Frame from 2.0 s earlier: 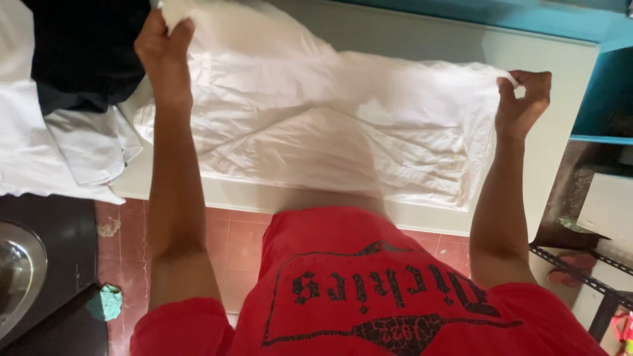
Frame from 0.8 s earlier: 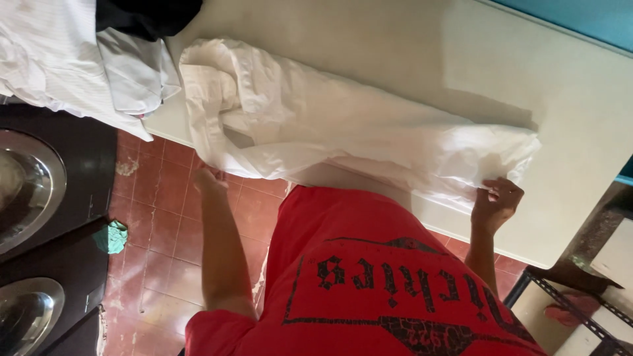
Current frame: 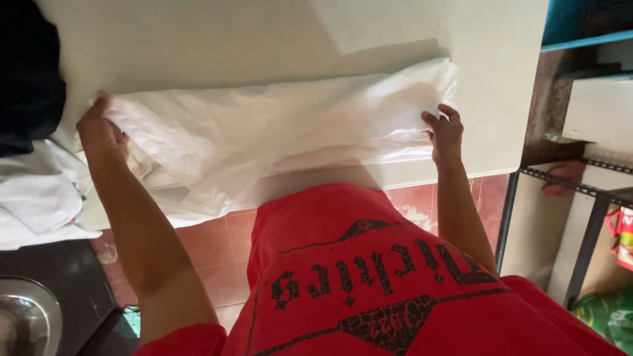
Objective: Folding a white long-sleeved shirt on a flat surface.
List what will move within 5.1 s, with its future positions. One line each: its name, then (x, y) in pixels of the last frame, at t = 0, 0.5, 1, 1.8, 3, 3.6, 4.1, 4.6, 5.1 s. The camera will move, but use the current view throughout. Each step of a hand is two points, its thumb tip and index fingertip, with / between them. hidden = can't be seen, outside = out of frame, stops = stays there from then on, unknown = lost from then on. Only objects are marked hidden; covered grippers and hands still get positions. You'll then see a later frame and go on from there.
white long-sleeved shirt: (282, 132) (278, 132) (286, 128) (283, 120) (287, 123) (289, 119) (290, 120) (276, 119) (262, 121)
left hand: (108, 97)/(112, 109) (100, 99)/(112, 103) (126, 106)/(131, 105) (117, 92)/(123, 104) (107, 99)/(111, 98) (134, 99)/(129, 103) (166, 113)/(162, 121) (175, 101)/(143, 86) (130, 188)/(120, 189)
right hand: (424, 115)/(436, 108) (432, 74)/(436, 84) (449, 78)/(451, 76) (443, 71)/(446, 74) (467, 52)/(467, 46) (476, 44)/(469, 37) (477, 40)/(470, 33) (373, 73)/(386, 48) (365, 67)/(383, 38)

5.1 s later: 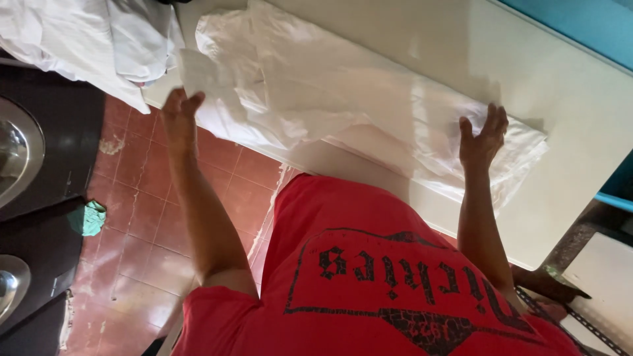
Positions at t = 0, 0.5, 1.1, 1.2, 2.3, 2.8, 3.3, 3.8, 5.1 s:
white long-sleeved shirt: (351, 107) (361, 106) (370, 113) (366, 108) (362, 112) (366, 114) (368, 117) (359, 115) (364, 113)
left hand: (203, 95)/(192, 90) (368, 56)/(374, 49) (280, 72)/(282, 66) (282, 70)/(282, 66) (273, 49)/(281, 45) (257, 45)/(266, 49) (259, 46)/(270, 55) (256, 44)/(262, 51) (246, 45)/(260, 46)
right hand: (460, 115)/(491, 100) (515, 71)/(536, 34) (505, 160)/(512, 156) (505, 160)/(509, 158) (501, 153)/(515, 152) (488, 144)/(498, 140) (470, 148)/(480, 143) (485, 124)/(488, 127) (422, 115)/(433, 105)

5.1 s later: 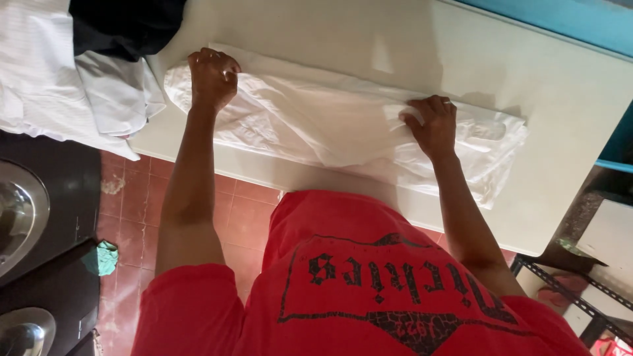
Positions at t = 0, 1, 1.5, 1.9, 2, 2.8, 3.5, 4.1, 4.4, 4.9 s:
left hand: (224, 75)/(236, 75) (218, 58)/(225, 58) (362, 129)/(354, 98) (362, 129)/(355, 97) (361, 130)/(354, 97) (382, 123)/(382, 95) (382, 126)/(383, 99) (384, 128)/(382, 98) (385, 130)/(384, 98) (389, 138)/(383, 98)
right hand: (403, 116)/(412, 105) (450, 116)/(473, 119) (463, 113)/(484, 116) (446, 106)/(457, 89) (392, 122)/(397, 103) (489, 147)/(506, 135) (502, 130)/(504, 146) (491, 160)/(499, 158) (487, 152)/(493, 152) (505, 127)/(505, 132)

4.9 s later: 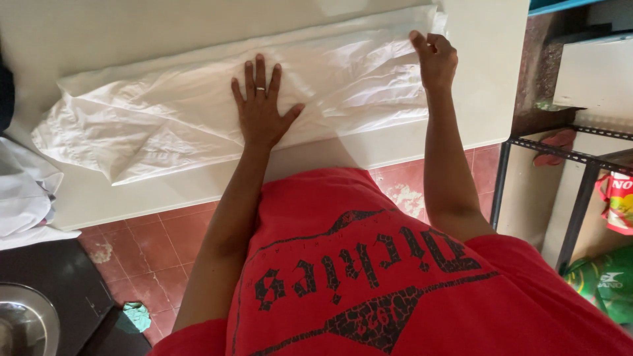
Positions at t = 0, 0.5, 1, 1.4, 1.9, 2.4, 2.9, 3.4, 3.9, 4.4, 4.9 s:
white long-sleeved shirt: (253, 97) (252, 99) (256, 96) (253, 98) (254, 97) (238, 100) (219, 98) (216, 104) (216, 104) (196, 132) (201, 123)
left hand: (304, 103)/(277, 65) (305, 105)/(277, 66) (305, 106)/(279, 65) (306, 104)/(279, 64) (304, 106)/(277, 65) (291, 103)/(263, 68) (245, 85)/(225, 59) (331, 98)/(317, 73) (332, 86)/(324, 64) (277, 67)/(307, 59) (167, 111)/(162, 101)
right hand: (418, 36)/(424, 40) (415, 51)/(422, 56) (339, 100)/(339, 78) (419, 117)/(426, 109) (443, 93)/(437, 77) (362, 68)/(376, 39) (387, 66)/(429, 50) (377, 76)/(389, 65) (359, 82)/(372, 61) (283, 118)/(286, 89) (252, 145)/(240, 101)

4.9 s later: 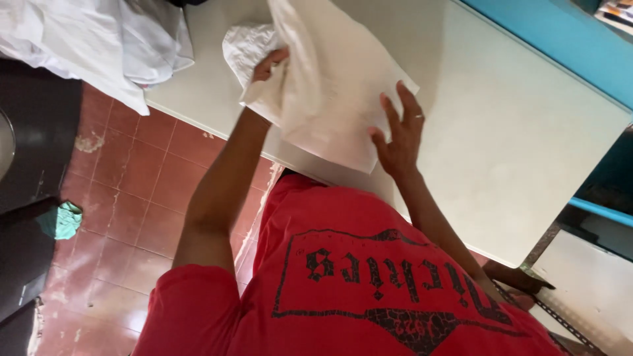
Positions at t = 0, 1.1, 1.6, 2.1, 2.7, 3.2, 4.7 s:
white long-sleeved shirt: (321, 89) (311, 84) (313, 92) (317, 85) (326, 90) (304, 88) (356, 88)
left hand: (289, 61)/(290, 52) (292, 70)/(299, 45) (303, 65)/(292, 30) (308, 100)/(308, 68) (266, 45)/(253, 18) (316, 91)/(321, 104) (310, 23)/(299, 16)
right hand: (368, 132)/(382, 94) (338, 119)/(349, 95) (378, 98)/(407, 82) (332, 126)/(336, 104) (371, 113)/(415, 103) (371, 127)/(382, 123) (312, 120)/(314, 83)

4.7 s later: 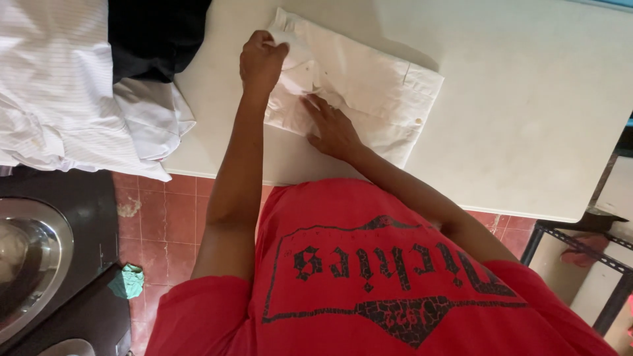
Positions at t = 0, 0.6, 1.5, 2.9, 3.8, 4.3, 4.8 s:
left hand: (285, 45)/(273, 42) (270, 64)/(271, 52) (334, 71)/(321, 37) (305, 91)/(299, 65) (278, 94)/(246, 80) (269, 82)/(268, 83) (309, 89)/(298, 89)
right hand: (313, 133)/(304, 99) (304, 121)/(305, 91) (370, 92)/(397, 65) (428, 131)/(445, 120) (409, 109)/(428, 117) (406, 119)/(419, 133) (402, 128)/(409, 129)

